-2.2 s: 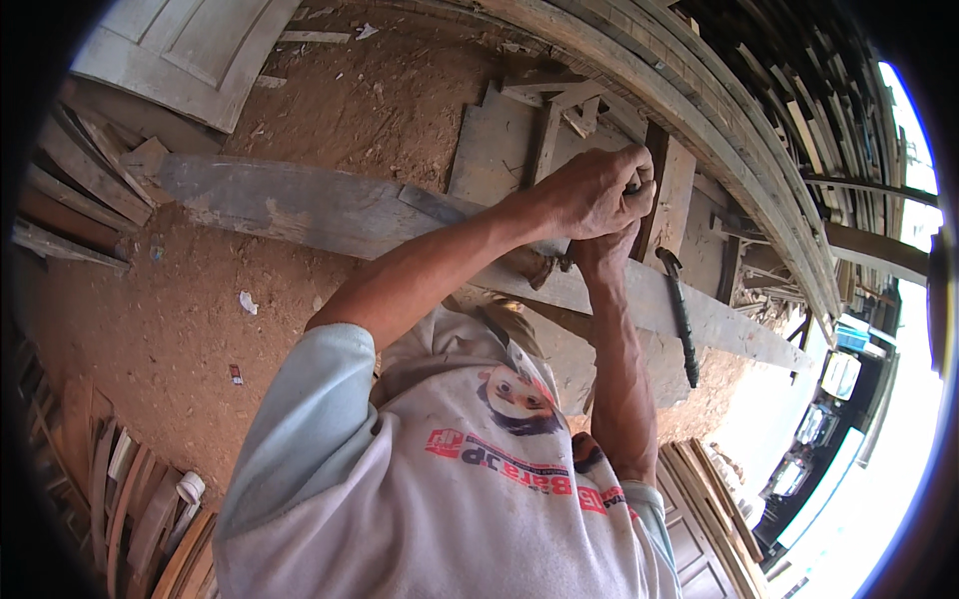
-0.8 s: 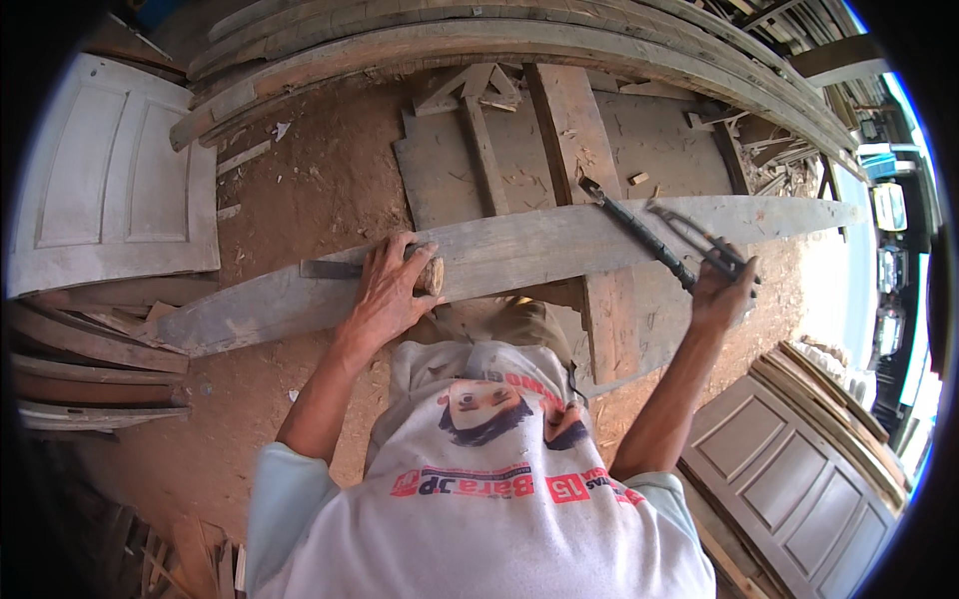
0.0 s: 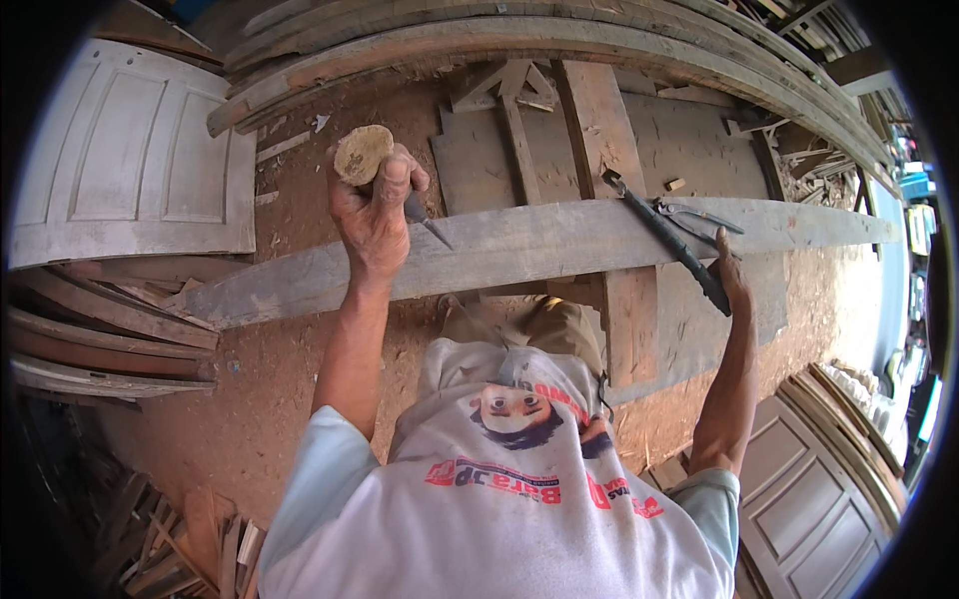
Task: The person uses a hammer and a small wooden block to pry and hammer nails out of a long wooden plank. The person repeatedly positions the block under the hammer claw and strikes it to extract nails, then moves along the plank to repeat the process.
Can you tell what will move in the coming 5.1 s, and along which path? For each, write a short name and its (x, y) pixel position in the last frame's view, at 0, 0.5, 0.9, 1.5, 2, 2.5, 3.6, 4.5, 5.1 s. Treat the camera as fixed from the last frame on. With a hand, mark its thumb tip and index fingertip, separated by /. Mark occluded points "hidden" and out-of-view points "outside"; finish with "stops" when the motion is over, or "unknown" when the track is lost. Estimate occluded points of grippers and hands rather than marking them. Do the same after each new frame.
wood-handled chisel: (387, 180) (463, 155) (480, 154) (516, 152) (511, 154) (541, 158) (558, 165) (545, 168) (401, 165)
black-handled claw hammer: (668, 240) (647, 221) (667, 266) (631, 294) (624, 297) (773, 278) (721, 223) (621, 247) (639, 309)
left hand: (396, 164)/(394, 151) (504, 165)/(480, 143) (524, 164)/(500, 142) (552, 168)/(532, 135) (548, 168)/(525, 135) (574, 181)/(557, 147) (579, 195)/(573, 157) (575, 190)/(564, 153) (394, 122)/(404, 124)
right hand: (722, 232)/(714, 282) (654, 244)/(670, 236) (667, 266)/(650, 275) (613, 309)/(614, 309) (606, 309)/(607, 312) (729, 286)/(736, 267) (698, 233)/(705, 237) (615, 264)/(635, 268) (621, 313)/(623, 320)

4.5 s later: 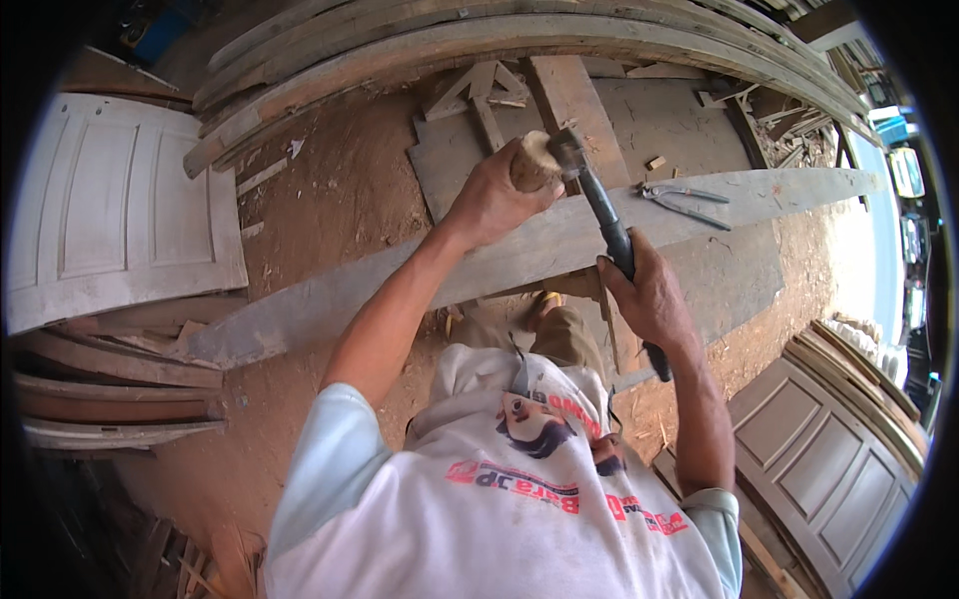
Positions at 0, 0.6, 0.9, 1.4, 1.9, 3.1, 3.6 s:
wood-handled chisel: (530, 168) (386, 180) (509, 199) (376, 196) (367, 201) (409, 175) (391, 192)
black-handled claw hammer: (616, 240) (639, 297) (636, 286) (630, 297) (627, 299) (596, 258) (578, 248)
left hand: (563, 187)/(548, 151) (373, 140)/(384, 140) (528, 200)/(494, 160) (388, 163)/(392, 183) (385, 165)/(389, 183) (442, 157)/(413, 154) (422, 170)/(413, 182)
right hand: (611, 256)/(631, 258) (622, 302)/(624, 308) (621, 299)/(627, 304) (615, 310)/(624, 307) (612, 314)/(620, 312) (587, 284)/(602, 276) (569, 276)/(585, 260)

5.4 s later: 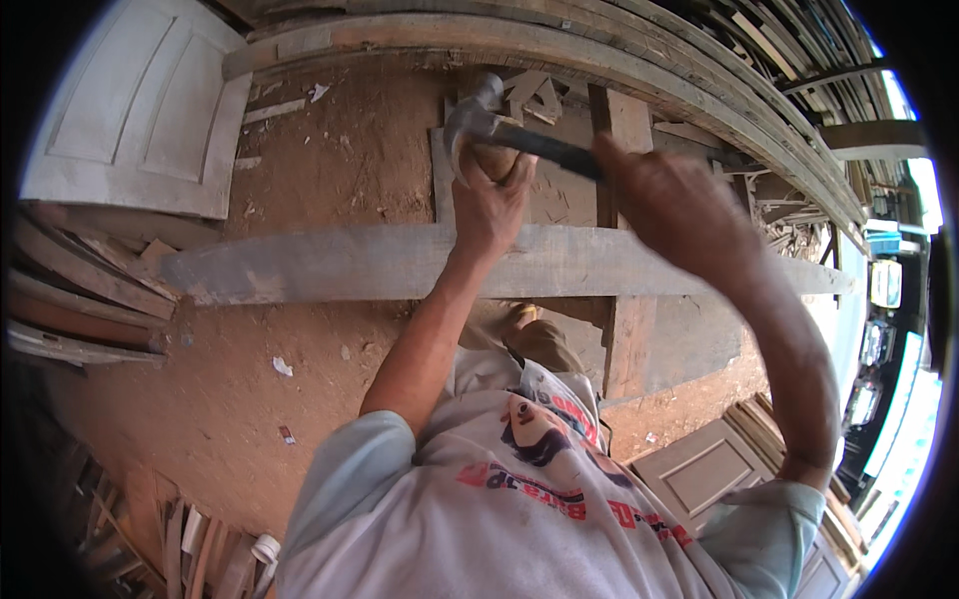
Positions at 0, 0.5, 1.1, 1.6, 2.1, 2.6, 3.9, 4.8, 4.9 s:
wood-handled chisel: (493, 160) (463, 178) (584, 294) (579, 296) (580, 299) (584, 285) (580, 288) (573, 296) (570, 301)
black-handled claw hammer: (577, 160) (650, 252) (672, 348) (667, 347) (668, 344) (665, 348) (648, 377) (625, 388) (624, 391)
left hand: (525, 151)/(495, 130) (471, 118)/(467, 133) (644, 353)/(666, 300) (627, 353)/(649, 317) (620, 350)/(643, 323) (627, 334)/(652, 292) (619, 327)/(638, 293) (613, 341)/(630, 313) (609, 345)/(625, 318)
right hand: (625, 158)/(626, 138) (635, 268)/(650, 268) (657, 350)/(655, 359) (651, 353)/(650, 359) (652, 353)/(651, 358) (647, 355)/(649, 359) (658, 398)/(662, 400) (622, 399)/(626, 404) (603, 397)/(608, 404)

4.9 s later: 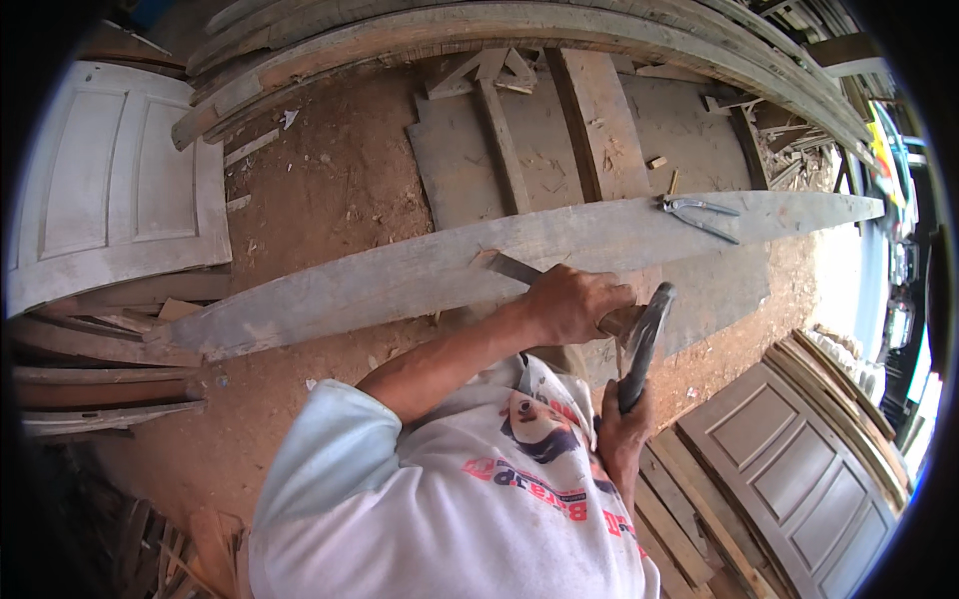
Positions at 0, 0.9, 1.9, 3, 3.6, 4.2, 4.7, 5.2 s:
wood-handled chisel: (560, 291) (569, 285) (395, 287) (448, 342) (452, 338) (448, 336) (454, 315) (454, 334)
black-handled claw hammer: (635, 374) (660, 375) (634, 294) (631, 280) (551, 399) (560, 506) (557, 346) (625, 263)
left hand: (610, 331)/(621, 301) (617, 317)/(627, 286) (371, 268)/(358, 255) (463, 322)/(433, 333) (472, 309)/(450, 319) (459, 309)/(434, 320) (457, 317)/(437, 321) (451, 362)/(438, 345)
right hand: (614, 383)/(620, 390) (638, 382)/(639, 392) (622, 317)/(630, 316) (620, 296)/(631, 291) (578, 389)/(568, 382) (594, 430)/(587, 425) (580, 347)/(574, 335) (626, 287)/(637, 275)

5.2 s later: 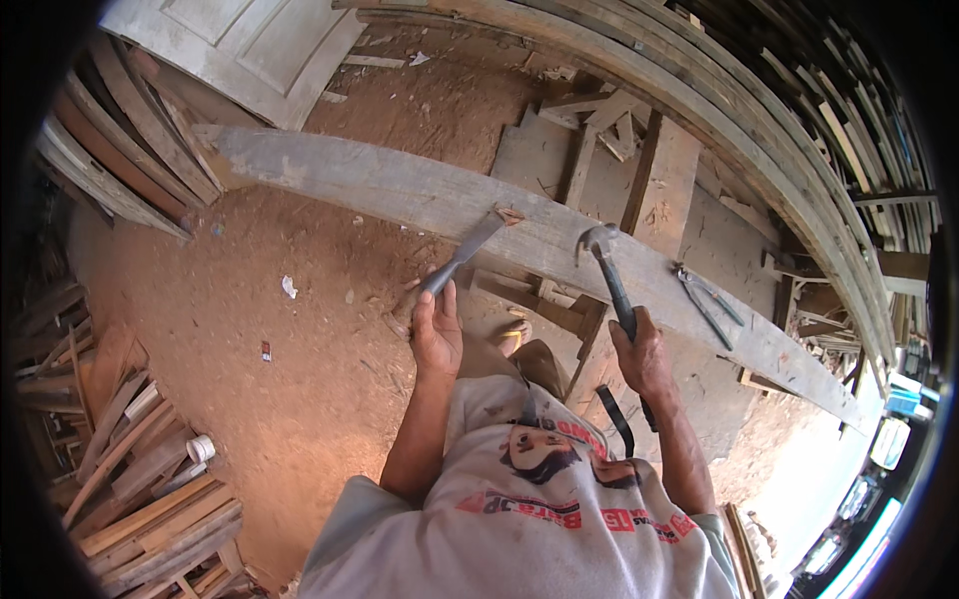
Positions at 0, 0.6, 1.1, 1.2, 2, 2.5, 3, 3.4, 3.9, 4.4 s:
wood-handled chisel: (442, 273) (431, 269) (345, 240) (357, 235) (327, 183) (337, 173) (358, 174) (377, 163) (483, 168) (464, 168)
black-handled claw hammer: (622, 305) (618, 305) (639, 295) (639, 295) (639, 295) (639, 295) (639, 295) (635, 298) (628, 298) (626, 294)
left hand: (423, 293)/(423, 274) (403, 282)/(412, 272) (321, 262)/(325, 245) (333, 254)/(337, 237) (318, 191)/(312, 175) (329, 178)/(321, 161) (357, 177)/(349, 160) (349, 146)/(360, 126) (489, 197)/(479, 147) (477, 192)/(467, 153)
right hand: (612, 326)/(627, 324) (614, 326)/(628, 310) (567, 267)/(579, 243) (526, 240)/(539, 219) (500, 252)/(504, 232) (497, 247)/(498, 234) (500, 269)/(505, 247) (632, 295)/(650, 287) (613, 284)/(630, 288) (608, 276)/(626, 280)

